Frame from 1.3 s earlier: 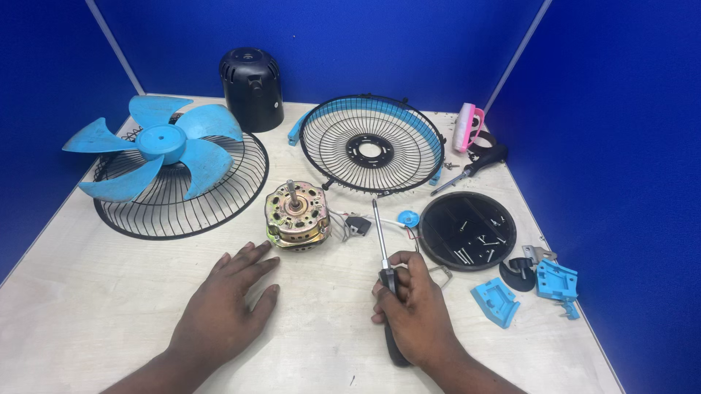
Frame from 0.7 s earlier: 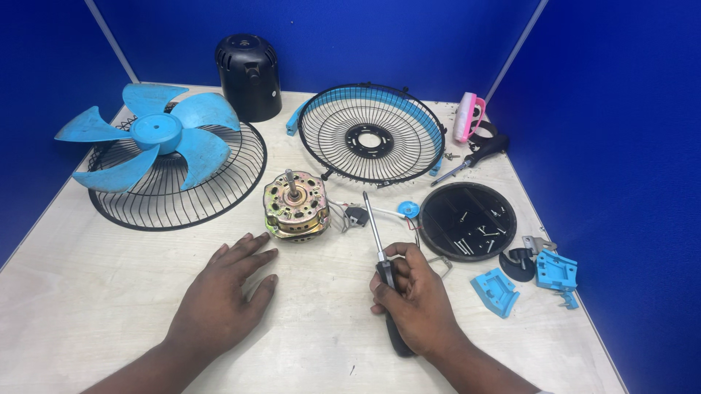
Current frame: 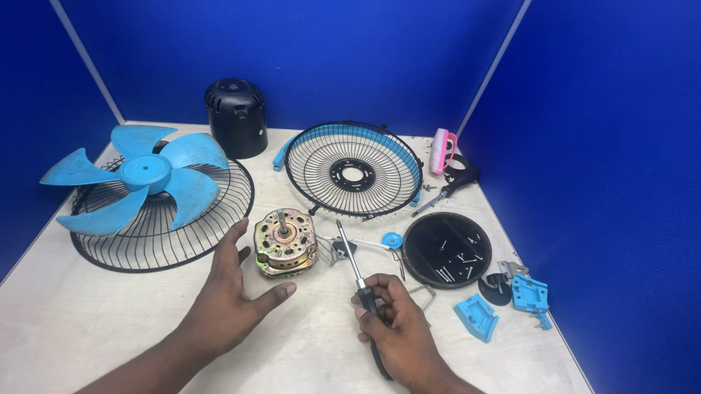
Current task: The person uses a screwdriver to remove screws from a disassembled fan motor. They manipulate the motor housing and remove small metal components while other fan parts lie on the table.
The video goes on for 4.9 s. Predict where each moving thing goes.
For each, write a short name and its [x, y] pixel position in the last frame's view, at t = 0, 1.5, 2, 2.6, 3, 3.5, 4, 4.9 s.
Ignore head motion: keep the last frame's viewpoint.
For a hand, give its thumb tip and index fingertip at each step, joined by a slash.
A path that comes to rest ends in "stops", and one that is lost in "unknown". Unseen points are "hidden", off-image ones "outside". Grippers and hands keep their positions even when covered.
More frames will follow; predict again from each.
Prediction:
large black-handled screwdriver: [366, 298] [352, 290] [342, 286] [337, 282] [337, 283] [334, 280] [339, 274] [341, 275]
left hand: [293, 285]/[242, 220] [285, 206]/[277, 185] [286, 219]/[288, 202] stops
right hand: [358, 312]/[363, 281] [352, 324]/[356, 278] [347, 320]/[345, 273] [352, 309]/[344, 291] [354, 306]/[348, 291] [355, 295]/[349, 290] [366, 290]/[345, 308] [362, 284]/[346, 298]

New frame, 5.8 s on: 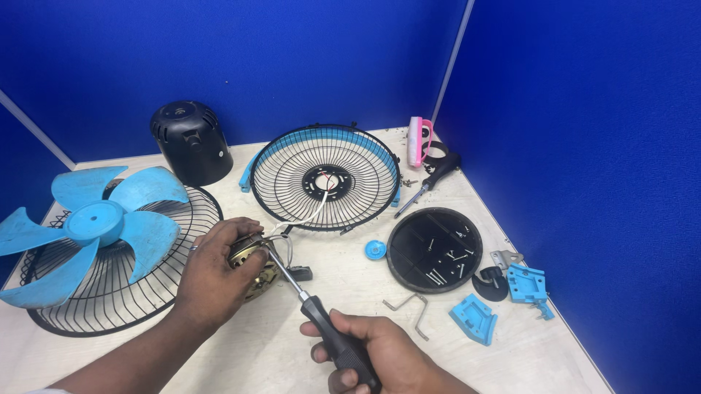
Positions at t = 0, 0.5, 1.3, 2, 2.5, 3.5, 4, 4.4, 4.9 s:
large black-handled screwdriver: [312, 308] [317, 302] [329, 295] [327, 303] [317, 303] stops
right hand: [337, 316]/[308, 332] [325, 316]/[324, 335] [365, 299]/[359, 322] [361, 311]/[349, 320] [338, 311]/[326, 338] [362, 316]/[333, 334] [356, 317]/[330, 343] [359, 320]/[346, 327] [350, 319]/[331, 332]

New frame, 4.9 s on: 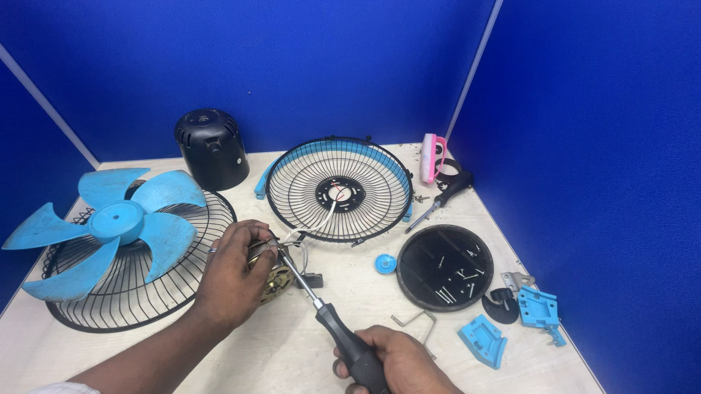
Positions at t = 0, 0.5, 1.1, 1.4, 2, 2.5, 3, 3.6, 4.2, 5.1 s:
large black-handled screwdriver: [326, 315] [338, 308] [345, 296] [344, 301] [348, 303] [342, 307] [343, 306] [339, 309] stops
right hand: [360, 331]/[339, 343] [366, 319]/[366, 320] [389, 306]/[379, 319] [386, 311]/[379, 327] [405, 314]/[383, 332] [377, 318]/[366, 328] [380, 314]/[381, 320] [368, 326]/[369, 324] [374, 316]/[362, 324] [376, 318]/[369, 327]

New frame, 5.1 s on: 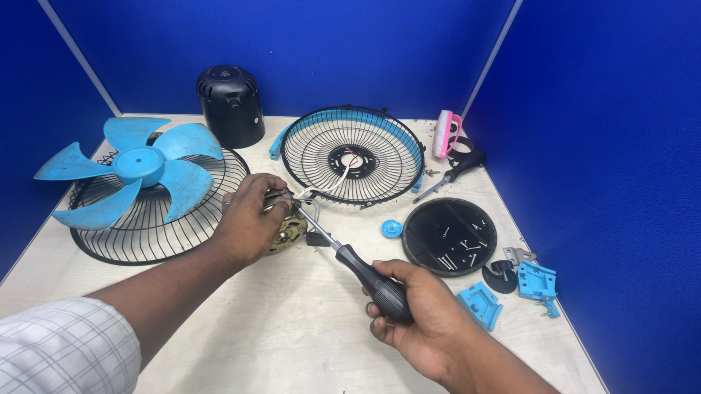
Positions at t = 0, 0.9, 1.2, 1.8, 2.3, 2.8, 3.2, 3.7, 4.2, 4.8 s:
right hand: [381, 268]/[374, 277] [379, 276]/[368, 282] [384, 275]/[353, 293] [395, 263]/[391, 285] [373, 262]/[369, 268] [397, 261]/[386, 273] [404, 247]/[388, 258] [380, 255]/[369, 268] [378, 257]/[364, 270] [374, 258]/[354, 276]

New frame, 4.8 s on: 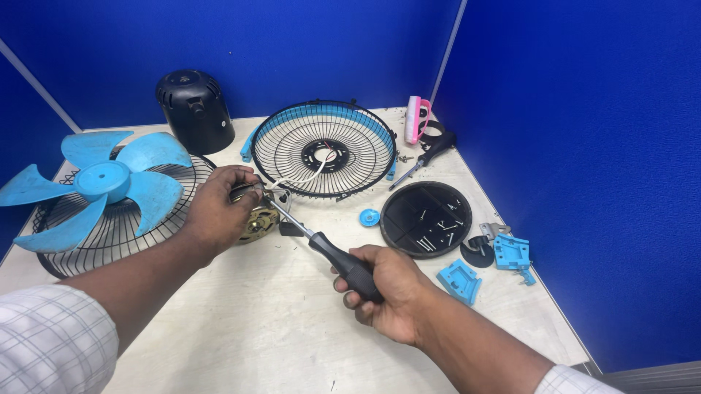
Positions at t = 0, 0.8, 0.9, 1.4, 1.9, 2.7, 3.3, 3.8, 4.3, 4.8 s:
right hand: [349, 248]/[332, 268] [340, 249]/[332, 264] [332, 265]/[334, 264] [337, 242]/[334, 264] [336, 266]/[340, 268] [330, 260]/[328, 260] [326, 257]/[324, 261] [368, 253]/[336, 244] [330, 248]/[334, 250] [353, 250]/[332, 268]

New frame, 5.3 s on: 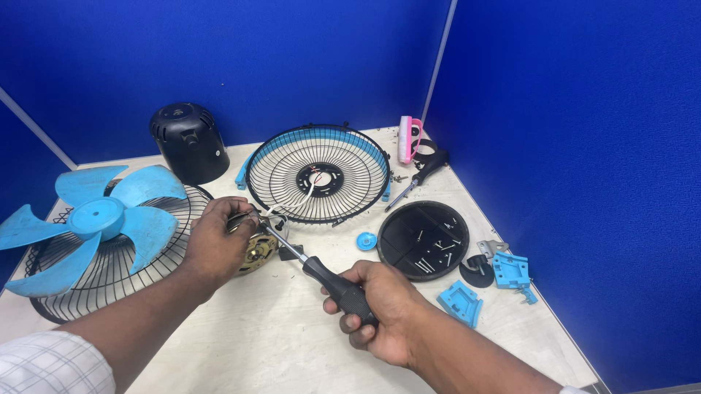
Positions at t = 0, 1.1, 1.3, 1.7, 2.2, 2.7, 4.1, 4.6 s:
large black-handled screwdriver: [312, 266] [319, 255] [320, 254] [321, 248] [320, 254] stops
right hand: [343, 276]/[325, 289] [350, 266]/[345, 267] [348, 261]/[345, 264] [347, 254]/[338, 247] [349, 260]/[349, 264] [348, 259]/[347, 264] [360, 254]/[347, 262] [354, 259]/[344, 268]

